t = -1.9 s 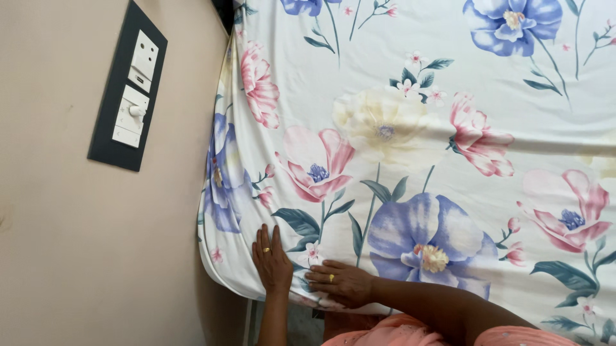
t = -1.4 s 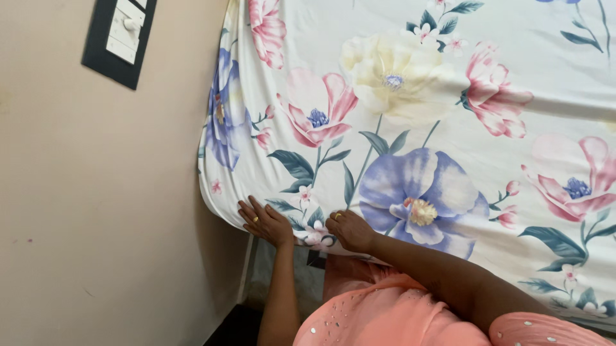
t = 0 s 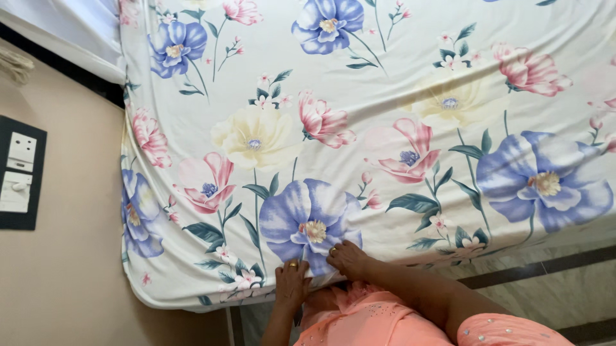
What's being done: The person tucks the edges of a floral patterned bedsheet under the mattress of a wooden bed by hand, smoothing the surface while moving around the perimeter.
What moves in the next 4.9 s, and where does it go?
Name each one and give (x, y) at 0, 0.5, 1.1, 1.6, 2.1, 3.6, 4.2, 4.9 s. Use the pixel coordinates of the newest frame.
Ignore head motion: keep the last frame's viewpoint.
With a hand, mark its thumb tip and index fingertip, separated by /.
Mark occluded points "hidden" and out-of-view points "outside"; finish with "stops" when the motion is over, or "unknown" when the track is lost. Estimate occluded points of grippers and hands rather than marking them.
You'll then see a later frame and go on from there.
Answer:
white floral bedsheet: (356, 130) (341, 132) (326, 133) (319, 148) (316, 144) (307, 114) (299, 140) (223, 150)
left hand: (308, 280)/(307, 269) (321, 280)/(319, 242) (321, 264)/(333, 246) (331, 262)/(336, 236) (335, 261)/(344, 239) (358, 248)/(371, 225) (308, 257)/(301, 236) (179, 265)/(161, 283)
right hand: (342, 274)/(333, 264) (345, 269)/(329, 244) (354, 260)/(350, 254) (355, 256)/(346, 237) (364, 259)/(358, 256) (381, 237)/(381, 236) (330, 249)/(322, 241) (236, 268)/(212, 264)

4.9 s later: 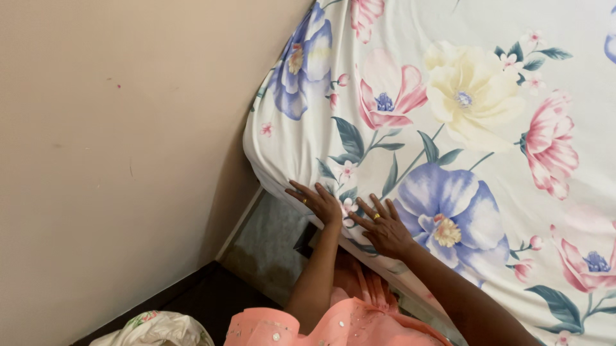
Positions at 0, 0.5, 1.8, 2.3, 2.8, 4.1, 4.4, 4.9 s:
white floral bedsheet: (467, 130) (427, 138) (414, 137) (415, 137) (437, 158) (476, 195) (473, 200) (473, 179)
right hand: (365, 233)/(350, 212) (314, 259)/(297, 245) (328, 228)/(315, 207) (342, 234)/(324, 216) (364, 258)/(344, 240) (435, 293)/(432, 266) (453, 313)/(440, 286) (472, 334)/outside

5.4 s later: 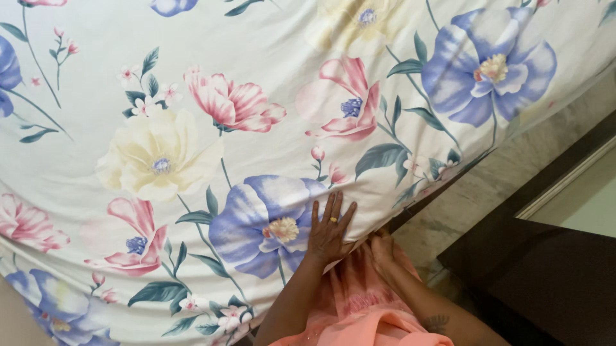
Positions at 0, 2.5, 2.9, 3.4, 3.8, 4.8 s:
white floral bedsheet: (245, 139) (311, 50) (334, 51) (333, 30) (331, 31) (343, 44)
left hand: (359, 242)/(354, 203) (422, 179)/(434, 165) (415, 196)/(416, 182) (426, 204)/(421, 194) (430, 203)/(424, 196) (447, 190)/(468, 175)
right hand: (372, 226)/(374, 217) (426, 162)/(412, 162) (433, 164)/(427, 167) (429, 185)/(420, 182) (428, 180)/(434, 177) (440, 173)/(427, 172)

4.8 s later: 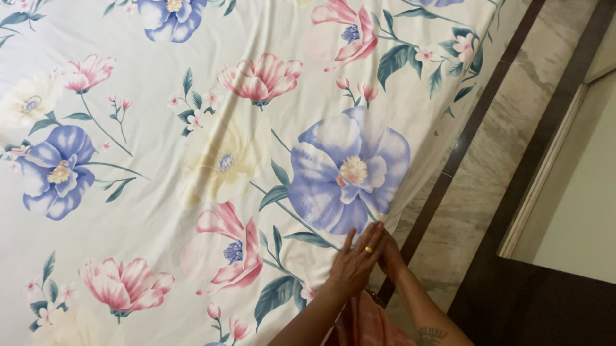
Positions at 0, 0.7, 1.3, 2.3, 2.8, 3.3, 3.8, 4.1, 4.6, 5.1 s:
white floral bedsheet: (221, 163) (225, 160) (223, 159) (226, 157) (220, 151) (219, 140) (221, 124) (229, 121) (234, 109) (240, 105)
left hand: (370, 264)/(383, 240) (372, 248)/(382, 230) (375, 249)/(383, 231) (391, 229)/(405, 203) (383, 232)/(397, 207) (383, 235)/(397, 212) (386, 235)/(390, 207) (385, 227)/(385, 204) (387, 198)/(387, 177) (395, 180)/(401, 153)
right hand: (381, 227)/(372, 228) (385, 222)/(393, 218) (392, 209)/(382, 207) (407, 204)/(391, 203) (399, 191)/(400, 188) (404, 179)/(386, 182) (406, 172)/(392, 174) (405, 175)/(399, 174) (404, 163)/(414, 162) (408, 151)/(408, 152)

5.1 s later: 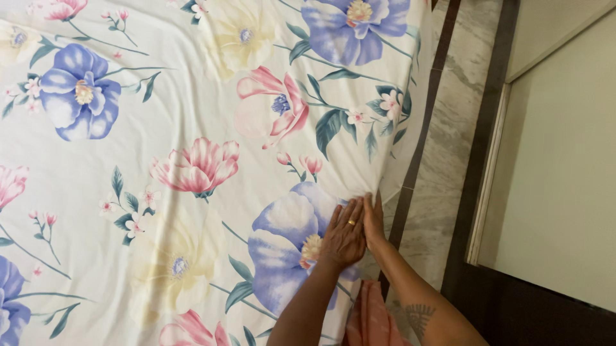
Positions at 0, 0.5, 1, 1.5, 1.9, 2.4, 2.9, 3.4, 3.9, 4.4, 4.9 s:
white floral bedsheet: (193, 183) (194, 180) (194, 152) (197, 144) (208, 131) (210, 132) (216, 128) (215, 125) (210, 120) (227, 105) (245, 88)
left hand: (361, 231)/(362, 203) (368, 240)/(373, 212) (378, 222)/(384, 199) (390, 201)/(392, 176) (386, 199)/(393, 175) (387, 200)/(394, 176) (389, 198)/(396, 176) (388, 198)/(395, 175) (390, 200)/(396, 176) (382, 199)/(379, 174) (395, 163)/(399, 142)
right hand: (370, 195)/(371, 191) (383, 210)/(365, 213) (371, 203)/(365, 202) (366, 204)/(366, 202) (379, 190)/(376, 191) (390, 187)/(388, 186) (395, 180)/(379, 184) (387, 168)/(380, 181) (392, 158)/(382, 162) (383, 152)/(395, 147) (388, 159)/(393, 159)

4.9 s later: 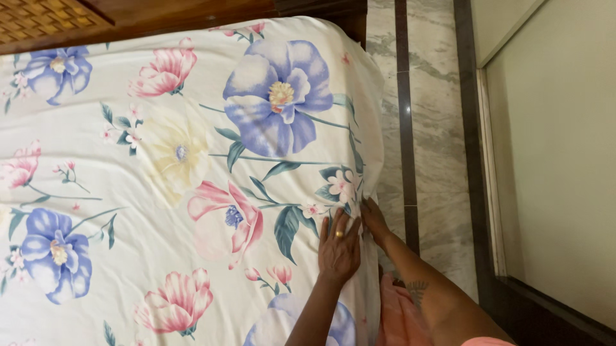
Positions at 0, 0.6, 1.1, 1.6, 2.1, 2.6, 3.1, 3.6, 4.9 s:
white floral bedsheet: (188, 197) (187, 199) (174, 215) (174, 233) (162, 230) (166, 229) (173, 206) (170, 204) (168, 194)
left hand: (356, 237)/(355, 213) (355, 213)/(354, 184) (357, 217)/(355, 188) (364, 217)/(361, 194) (351, 213)/(350, 193) (362, 167)/(355, 141) (357, 170)/(353, 146) (357, 172)/(355, 149) (359, 176)/(356, 152)
right hand: (361, 203)/(368, 196) (365, 197)/(364, 203) (368, 184)/(358, 187) (372, 184)/(366, 193) (356, 175)/(356, 170) (367, 159)/(354, 162) (357, 154)/(356, 150) (365, 156)/(364, 155) (361, 125)/(359, 124)

